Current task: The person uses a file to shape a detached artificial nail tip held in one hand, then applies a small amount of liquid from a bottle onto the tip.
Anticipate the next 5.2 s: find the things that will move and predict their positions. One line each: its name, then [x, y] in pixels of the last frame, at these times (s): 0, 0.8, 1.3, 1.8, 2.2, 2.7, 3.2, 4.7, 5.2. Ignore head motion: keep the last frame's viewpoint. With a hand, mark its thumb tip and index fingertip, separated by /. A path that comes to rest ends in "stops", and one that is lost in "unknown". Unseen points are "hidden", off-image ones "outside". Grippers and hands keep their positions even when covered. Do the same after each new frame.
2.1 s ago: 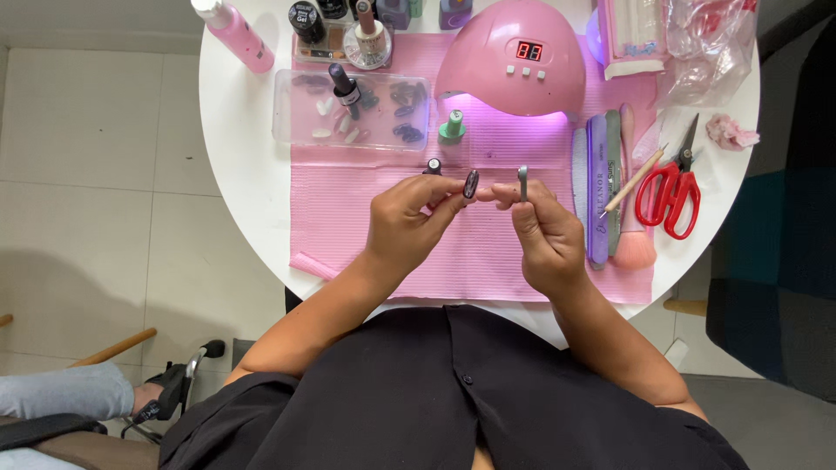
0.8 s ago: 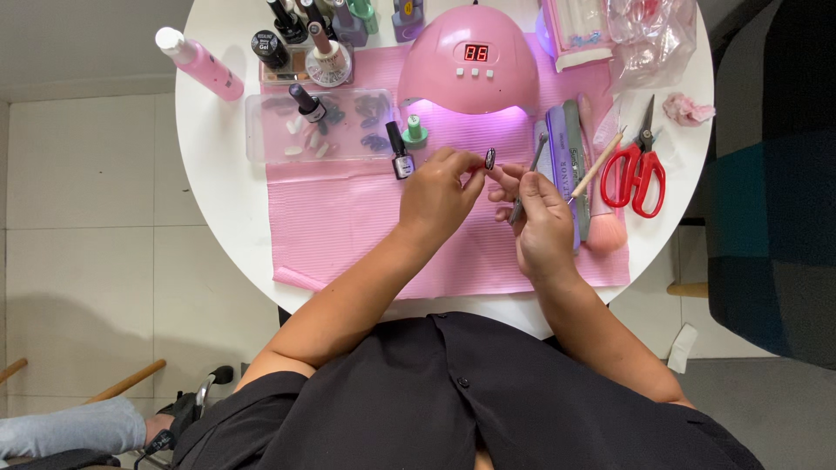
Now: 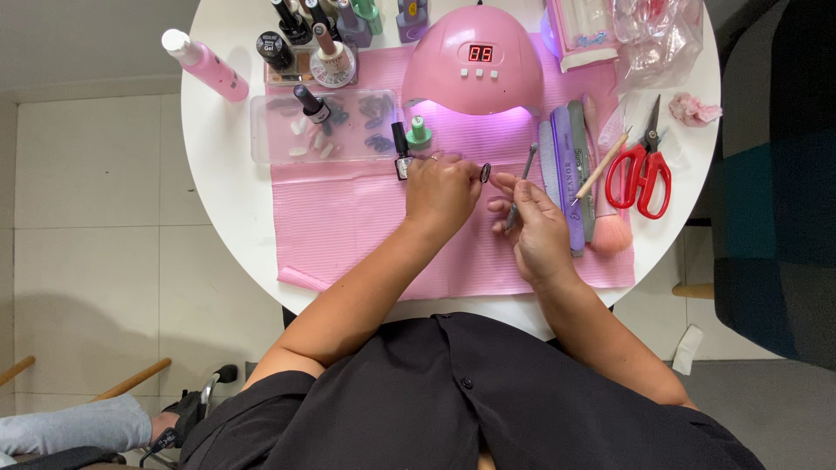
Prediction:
dark nail tip on pink stand: hidden hidden [420, 187] [420, 187] [420, 187] [414, 193] [419, 199] [413, 203] [413, 203]
gray metal magnet wand: [520, 189] [510, 196] [327, 239] [290, 185] [289, 162] stops
black gel polish bottle: [404, 167] [404, 167] [404, 167] [404, 167] [404, 167] [404, 167] [404, 167] [385, 166] [396, 198]
black polish cap with brush: [400, 138] [400, 138] [400, 138] [400, 138] [400, 138] [400, 138] [400, 138] [379, 135] [410, 181]
left hand: [476, 180]/[477, 180] [465, 189]/[468, 177] [402, 206]/[403, 196] [356, 172]/[357, 170] [385, 178]/[383, 172] [385, 200]/[387, 190] [413, 208]/[414, 201] [397, 169]/[379, 155] [409, 205]/[403, 184]
right hand: [522, 180]/[502, 175] [526, 197]/[503, 177] [420, 213]/[396, 215] [398, 233]/[398, 228] [421, 208]/[430, 194] [420, 201]/[420, 190] [422, 205]/[422, 194] [429, 216]/[428, 212] [413, 188]/[418, 171]

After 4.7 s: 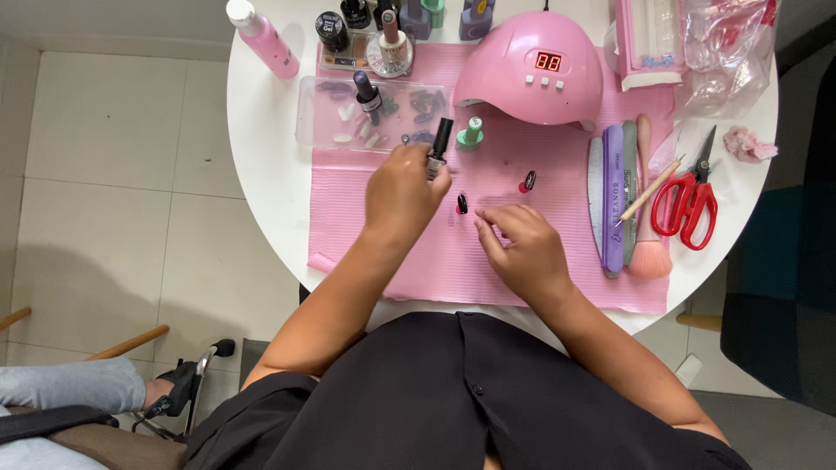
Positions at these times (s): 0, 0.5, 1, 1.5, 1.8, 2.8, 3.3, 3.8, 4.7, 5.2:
black gel polish bottle: [434, 164] [449, 201] [449, 198] [444, 193] [445, 190] [443, 176] stops
black polish cap with brush: [443, 134] [485, 188] [497, 174] [488, 175] [504, 171] [531, 160] [527, 163] [529, 165] [513, 187] [519, 183]
left hand: [446, 169]/[429, 152] [460, 208]/[460, 188] [465, 206]/[464, 182] [458, 199]/[459, 172] [455, 199]/[459, 177] [437, 185]/[438, 173] [433, 193]/[436, 165] [455, 223]/[449, 207] [504, 98]/[543, 82] [502, 96]/[527, 89]
right hand: [477, 221]/[475, 218] [469, 192]/[475, 176] [489, 185]/[501, 153] [484, 187]/[500, 151] [501, 180]/[518, 150] [532, 160]/[539, 149] [531, 164]/[533, 152] [533, 166]/[536, 154] [517, 191]/[521, 180] [522, 188]/[526, 175]

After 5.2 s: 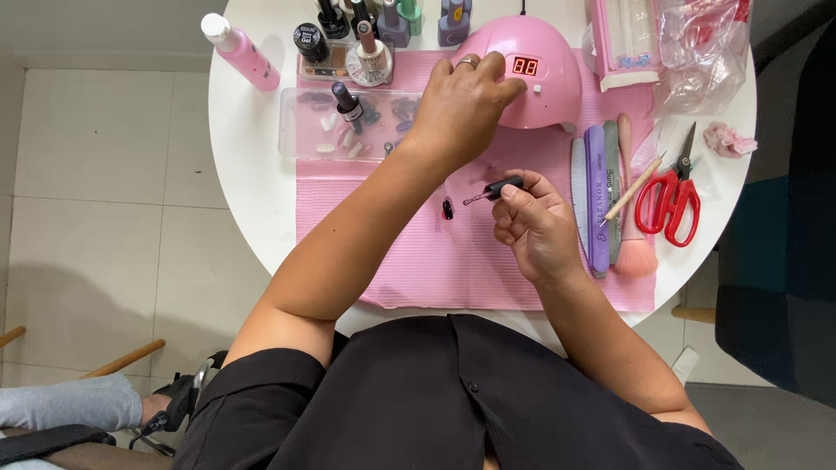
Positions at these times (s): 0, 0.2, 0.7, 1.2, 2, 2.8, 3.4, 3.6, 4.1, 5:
dark nail tip on pink stand: [447, 209] [447, 209] [447, 209] [443, 209] [459, 216] [461, 213] [462, 216] [457, 216] [395, 202] [369, 194]
black polish cap with brush: [503, 187] [506, 185] [502, 183] [501, 178] [546, 189] [520, 194] [526, 191] [555, 179] [483, 159] [449, 165]
left hand: [483, 100]/[508, 92] [463, 107]/[512, 61] [439, 234]/[433, 213] [444, 222]/[442, 208] [454, 211]/[457, 193] [452, 210]/[454, 203] [455, 211]/[457, 204] [448, 214]/[452, 206] [397, 205]/[396, 195] [378, 194]/[376, 184]
right hand: [506, 191]/[510, 178] [509, 190]/[512, 180] [505, 186]/[507, 172] [505, 184]/[510, 162] [540, 205]/[576, 167] [510, 211]/[545, 173] [515, 204]/[552, 169] [545, 190]/[584, 162] [472, 172]/[497, 145] [442, 173]/[451, 162]

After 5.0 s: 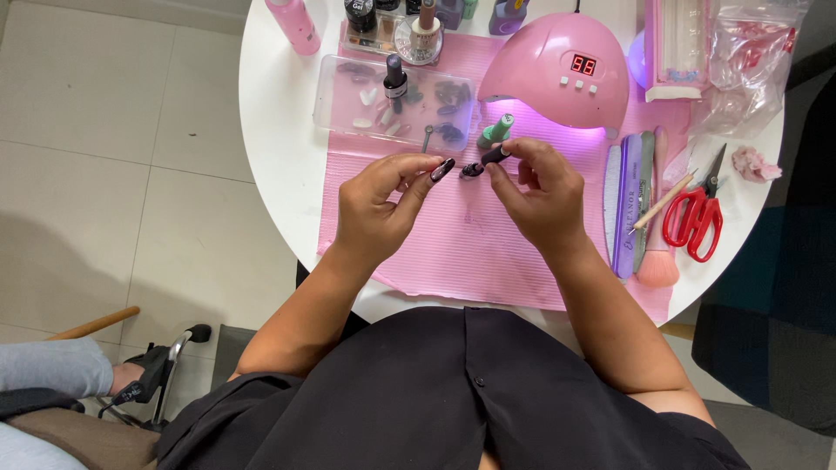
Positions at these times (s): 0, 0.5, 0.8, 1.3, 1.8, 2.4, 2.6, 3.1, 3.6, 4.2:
dark nail tip on pink stand: [441, 170] [424, 160] [416, 157] [404, 156] [453, 167] [511, 184] [510, 189] [507, 189] [508, 195] [505, 196]
gray metal magnet wand: [426, 141] [426, 141] [426, 141] [408, 168] [530, 186] [559, 205] [562, 211] [542, 209] [560, 187] [555, 194]
black polish cap with brush: [495, 154] [479, 162] stops
left hand: [439, 173]/[442, 161] [423, 164]/[422, 153] [412, 160]/[411, 152] [403, 161]/[401, 150] [454, 175]/[452, 165] [504, 185]/[510, 174] [500, 186]/[506, 178] [499, 191]/[505, 183] [498, 194]/[506, 189] [493, 192]/[500, 189]
right hand: [493, 161]/[507, 150] [476, 175]/[474, 164] [410, 197]/[430, 195] [410, 172]/[426, 187] [529, 186]/[503, 194] [546, 218]/[539, 192] [548, 216]/[546, 191] [528, 217]/[531, 208] [548, 195]/[548, 193] [545, 201]/[541, 202]

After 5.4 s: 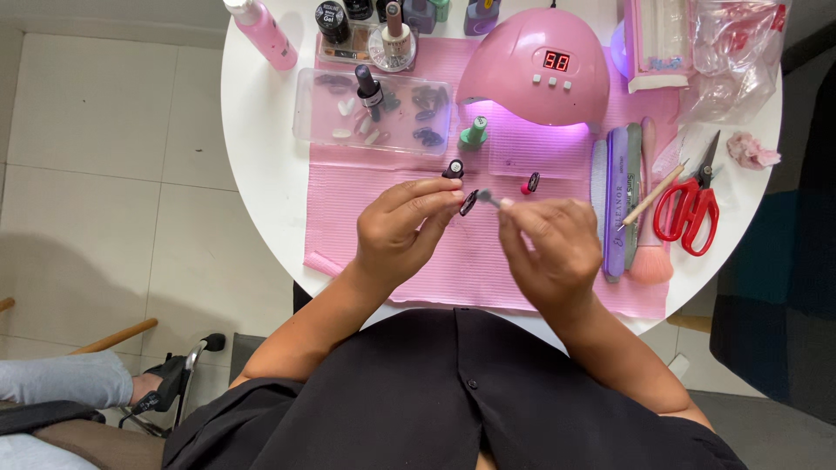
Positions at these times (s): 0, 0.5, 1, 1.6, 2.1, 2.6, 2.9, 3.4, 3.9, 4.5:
gray metal magnet wand: [499, 205] [501, 203] [501, 203] [506, 207] [499, 216] [487, 224] [500, 204] [498, 209] [504, 211] [497, 217]
right hand: [503, 210]/[501, 207] [501, 207]/[503, 207] [503, 208]/[501, 205] [503, 214]/[504, 212] [496, 219]/[498, 215] [490, 223]/[487, 222] [500, 209]/[497, 209] [499, 212]/[495, 212] [508, 211]/[504, 212] [503, 218]/[503, 221]

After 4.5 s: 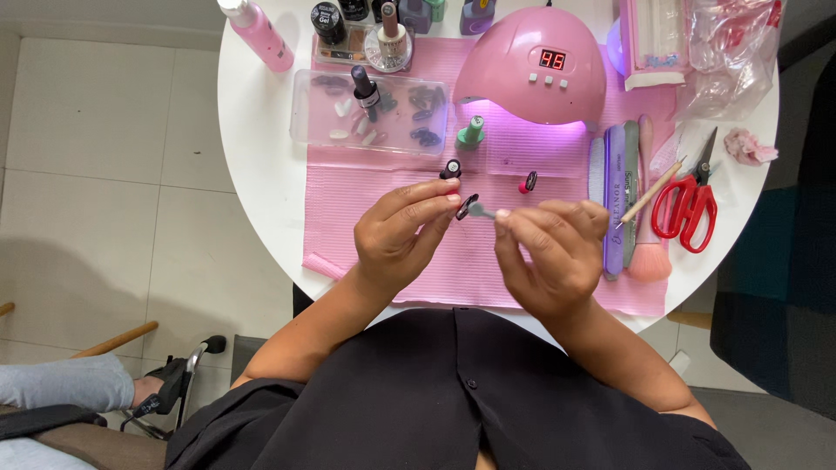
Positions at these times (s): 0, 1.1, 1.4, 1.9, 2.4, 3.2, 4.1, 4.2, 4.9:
gray metal magnet wand: [494, 217] [505, 208] [504, 206] [508, 208] [511, 207] [493, 222] [492, 216] [500, 208] [506, 210]

